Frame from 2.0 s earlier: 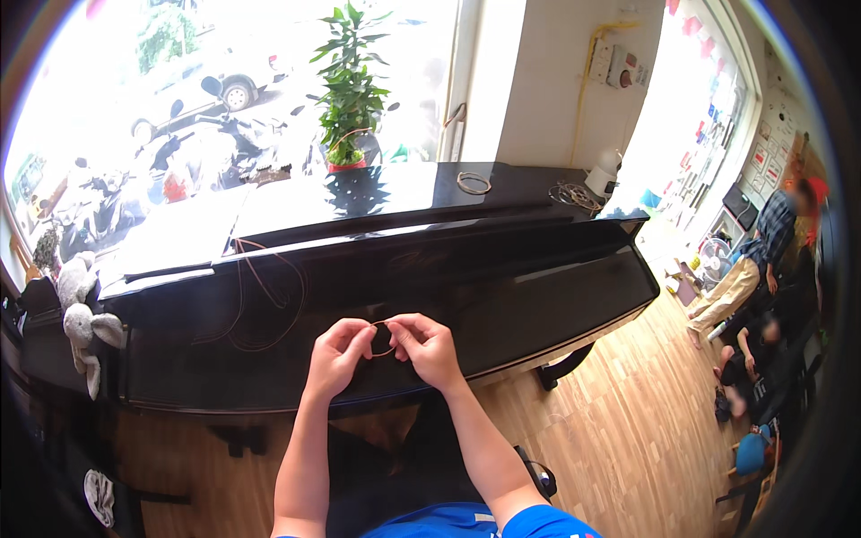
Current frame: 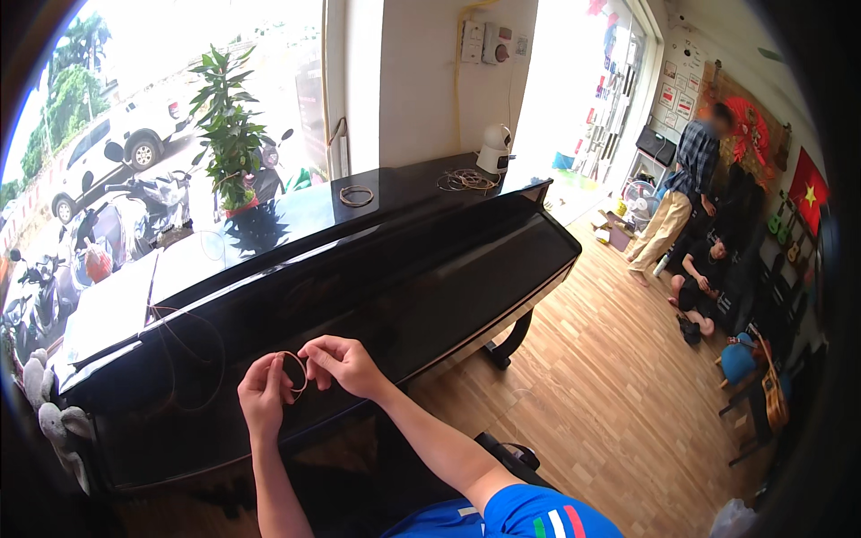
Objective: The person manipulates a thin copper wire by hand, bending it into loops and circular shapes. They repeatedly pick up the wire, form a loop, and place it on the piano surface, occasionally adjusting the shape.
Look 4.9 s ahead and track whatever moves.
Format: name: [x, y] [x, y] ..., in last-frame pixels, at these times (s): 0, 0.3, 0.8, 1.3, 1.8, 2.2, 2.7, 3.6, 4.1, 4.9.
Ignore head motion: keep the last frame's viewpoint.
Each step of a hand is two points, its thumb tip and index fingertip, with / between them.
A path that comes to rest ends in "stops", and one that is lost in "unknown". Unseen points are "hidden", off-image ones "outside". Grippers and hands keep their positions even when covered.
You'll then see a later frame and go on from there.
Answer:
thin copper wire: [292, 373] [300, 363] [301, 350] [301, 349] [295, 356] [298, 364] [302, 362] [294, 356] [286, 355] [296, 361]
left hand: [282, 364]/[285, 358] [284, 365]/[277, 347] [288, 367]/[291, 362] [273, 362]/[263, 343] [256, 356]/[246, 342] [287, 365]/[288, 346] [291, 374]/[289, 351] [277, 362]/[279, 351] [272, 361]/[274, 351] [281, 363]/[284, 354]
right hand: [309, 353]/[300, 358] [316, 350]/[309, 350] [329, 331]/[312, 337] [320, 340]/[314, 338] [314, 350]/[310, 349] [314, 350]/[311, 351] [318, 346]/[314, 347] [325, 339]/[310, 339] [315, 366]/[299, 341] [320, 362]/[308, 357]

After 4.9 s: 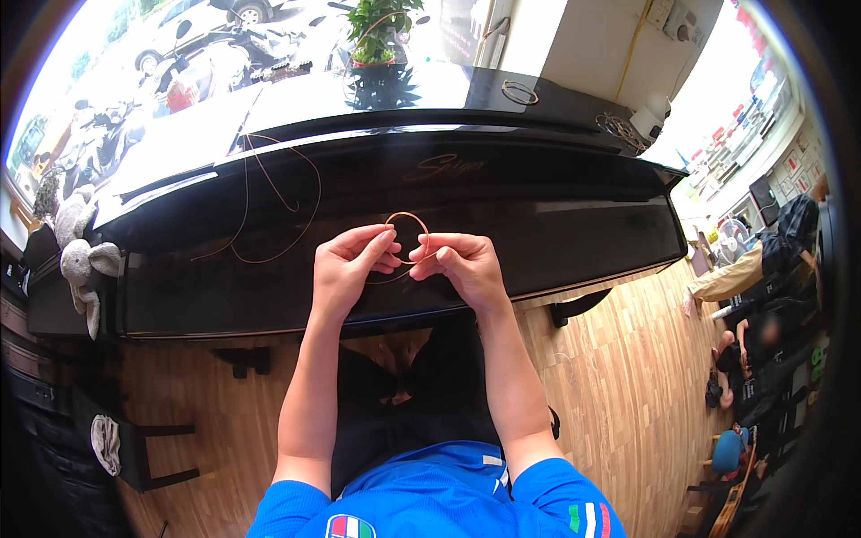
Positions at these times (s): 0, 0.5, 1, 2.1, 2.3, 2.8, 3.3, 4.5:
thin copper wire: [406, 238] [412, 239] [393, 226] [431, 248] [427, 228] [419, 223] [403, 232] [402, 239]
left hand: [387, 236]/[391, 227] [391, 240]/[393, 229] [377, 228]/[380, 219] [403, 254]/[401, 225] [410, 263]/[408, 229] [388, 246]/[388, 219] [394, 253]/[390, 237] [398, 265]/[402, 250]
right hand: [437, 248]/[421, 238] [430, 235]/[425, 224] [431, 246]/[418, 229] [430, 239]/[421, 230] [431, 238]/[423, 229] [421, 245]/[414, 237] [413, 257]/[405, 248] [420, 237]/[424, 234]

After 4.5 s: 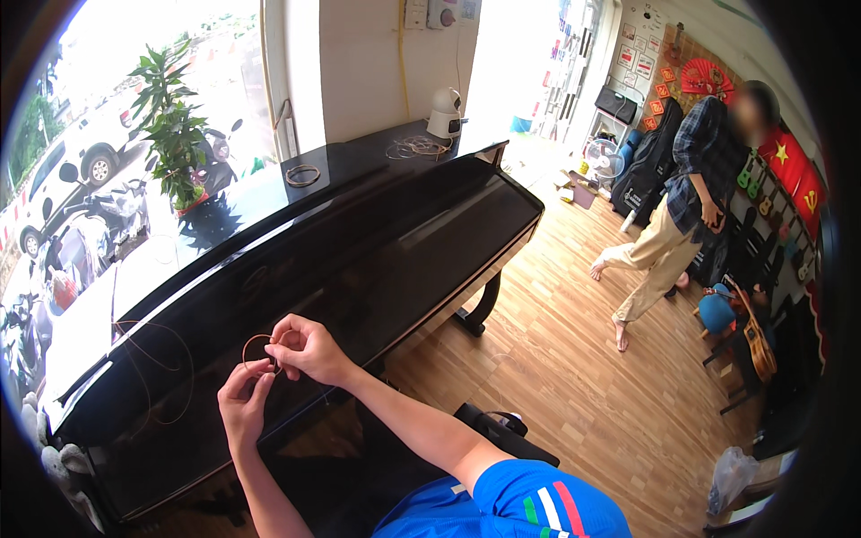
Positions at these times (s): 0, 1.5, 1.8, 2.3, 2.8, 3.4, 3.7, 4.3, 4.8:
thin copper wire: [261, 355] [280, 354] [265, 354] [268, 360] [272, 355] [267, 358] [271, 349] [269, 359] [269, 370]
left hand: [270, 377]/[267, 363] [275, 383]/[275, 368] [256, 366]/[254, 366] [248, 359]/[246, 343] [236, 358]/[228, 334] [249, 363]/[233, 339] [243, 361]/[232, 340] [249, 362]/[243, 348] [255, 367]/[239, 351]
right hand: [271, 348]/[275, 343] [280, 336]/[284, 343] [280, 351]/[284, 354] [283, 363]/[281, 357] [286, 339]/[279, 342] [282, 338]/[274, 340] [285, 330]/[277, 330] [277, 340]/[271, 339] [275, 355]/[268, 351]

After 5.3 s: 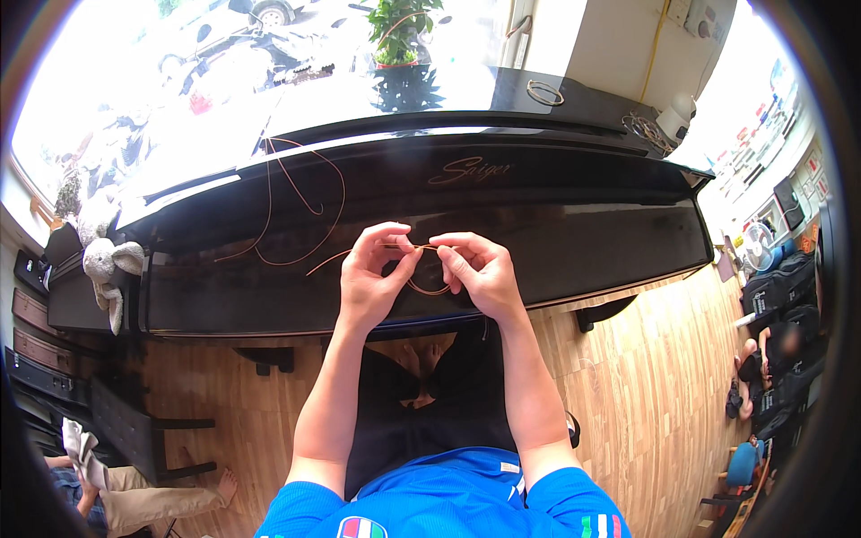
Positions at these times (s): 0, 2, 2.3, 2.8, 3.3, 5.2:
thin copper wire: [426, 268] [448, 274] [450, 257] [405, 236] [411, 251] [344, 283]
beige cloth: [83, 453] [83, 453] [83, 453] [83, 453] [140, 199] [421, 385]
left hand: [418, 255]/[408, 228] [444, 274]/[444, 265] [415, 287]/[421, 289] [321, 371]/[332, 355] [121, 169]/[107, 186] [422, 417]/[397, 368]
right hand: [442, 252]/[433, 242] [471, 230]/[465, 217] [477, 219]/[461, 225] [456, 228]/[441, 255] [455, 233]/[442, 277] [470, 369]/[455, 314]

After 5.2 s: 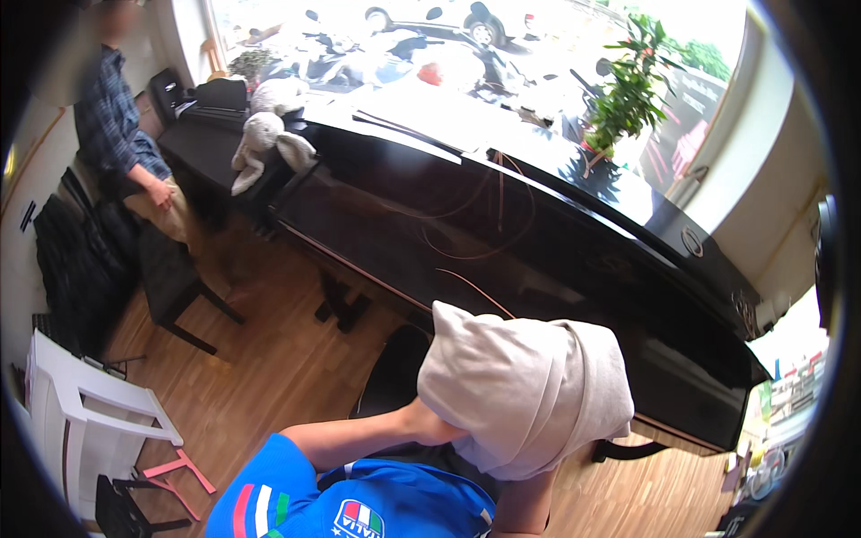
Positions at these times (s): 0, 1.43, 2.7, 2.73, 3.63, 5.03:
thin copper wire: [482, 292] [575, 313] [577, 316] [575, 315] [590, 335] [536, 404]
beige cloth: [525, 390] [362, 49] [392, 99] stops
left hand: [484, 424]/[491, 376] [343, 10]/[372, 27] [419, 88]/[388, 67] [418, 83]/[390, 65] [574, 289]/[565, 330] [522, 385]/[516, 397]
right hand: [538, 410]/[540, 368] [615, 325]/[599, 337] [617, 327]/[600, 339] [617, 326]/[599, 338] [638, 344]/[623, 360] [546, 421]/[544, 412]

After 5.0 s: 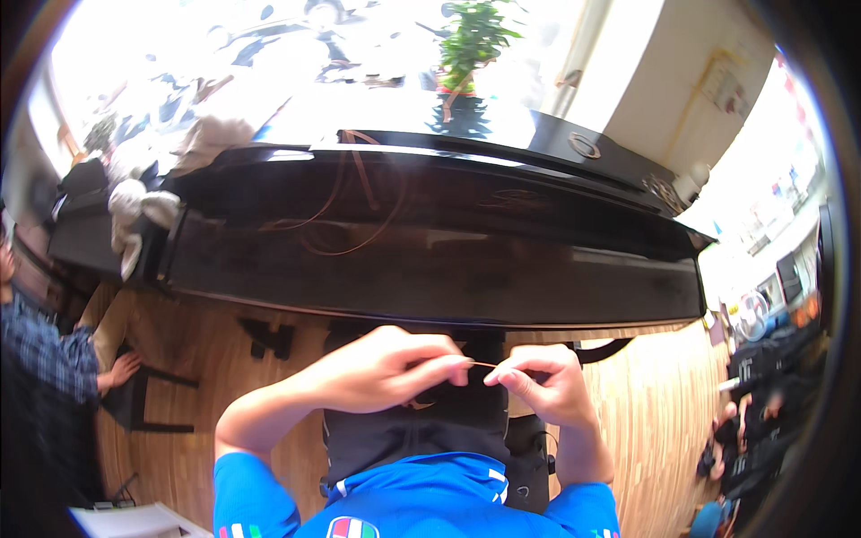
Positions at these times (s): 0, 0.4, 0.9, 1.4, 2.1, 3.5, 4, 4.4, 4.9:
thin copper wire: [484, 366] [475, 315] [427, 111] [403, 119] [394, 137] [335, 139] [335, 139] [336, 130] [333, 62]
beige cloth: [215, 132] [215, 132] [215, 132] [215, 132] [209, 114] [237, 87] [239, 101] [221, 106] [221, 106]
left hand: [455, 368]/[457, 376] [299, 301]/[309, 325] [206, 146]/[230, 131] [300, 151]/[309, 147] [268, 113]/[215, 95] [241, 115]/[218, 88] [274, 90]/[249, 74] [344, 121]/[333, 122] [327, 51]/[330, 61]
right hand: [498, 386]/[492, 377] [642, 312]/[635, 321] [637, 82]/[630, 79] [499, 81]/[496, 82] [508, 88]/[503, 81] [457, 255]/[465, 240] [457, 261]/[466, 245] stops

